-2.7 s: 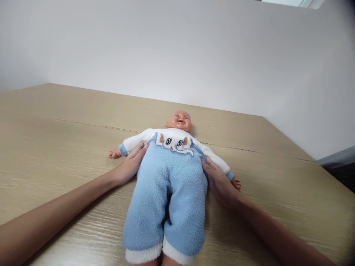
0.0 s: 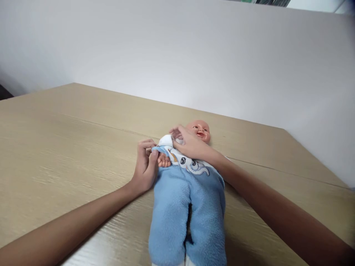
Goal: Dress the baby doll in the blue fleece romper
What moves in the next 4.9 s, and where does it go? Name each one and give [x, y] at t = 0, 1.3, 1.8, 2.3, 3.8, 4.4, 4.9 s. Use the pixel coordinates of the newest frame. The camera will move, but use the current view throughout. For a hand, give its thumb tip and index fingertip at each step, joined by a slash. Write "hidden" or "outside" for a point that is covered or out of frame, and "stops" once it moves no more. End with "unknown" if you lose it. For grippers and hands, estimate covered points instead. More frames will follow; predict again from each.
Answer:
baby doll in white shirt: [190, 176] [190, 170] [193, 171] [194, 170] [193, 170] [191, 168] [193, 171]
left hand: [155, 151]/[156, 149] [174, 137]/[169, 141] unknown
right hand: [172, 142]/[169, 135] [185, 143]/[189, 139] [191, 141]/[192, 138] [192, 140]/[192, 138] [239, 191]/[239, 171] [246, 188]/[251, 176] [220, 163]/[230, 154]

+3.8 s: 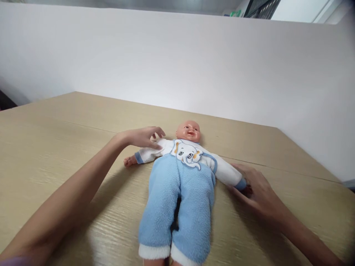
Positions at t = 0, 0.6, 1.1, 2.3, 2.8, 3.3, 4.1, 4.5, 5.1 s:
left hand: [161, 150]/[165, 138] [216, 162]/[211, 157] [219, 163]/[218, 159] [211, 154]/[203, 156] [205, 150]/[205, 147] [202, 149]/[204, 147] [206, 151]/[204, 150] [203, 147]/[200, 143] [218, 174]/[211, 169]
right hand: [230, 186]/[229, 167] [235, 183]/[240, 171] [209, 159]/[218, 150] unknown

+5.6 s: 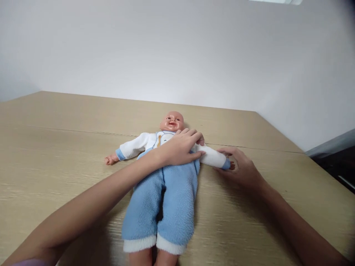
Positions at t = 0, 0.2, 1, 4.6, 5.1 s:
baby doll in white shirt: [166, 159] [167, 159] [163, 158] [152, 150] [167, 159]
blue fleece romper: [164, 183] [164, 183] [158, 185] [143, 170] [158, 183]
left hand: [204, 154]/[202, 146] [207, 164]/[210, 145] [183, 126]/[180, 120] [144, 107]/[161, 110] [182, 118]/[180, 112]
right hand: [218, 166]/[219, 153] [219, 165]/[227, 150] [183, 152]/[177, 153] [191, 183]/[196, 189] [200, 165]/[197, 161]

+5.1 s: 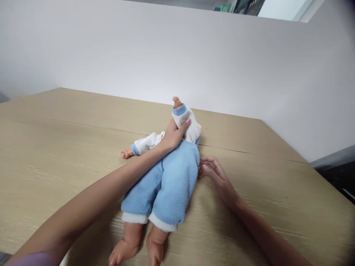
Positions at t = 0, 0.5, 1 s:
left hand: [191, 120]/[188, 114] [213, 150]/[209, 135] [157, 134]/[151, 140]
right hand: [204, 164]/[201, 161] [229, 150]/[205, 153] [217, 155]/[211, 158]

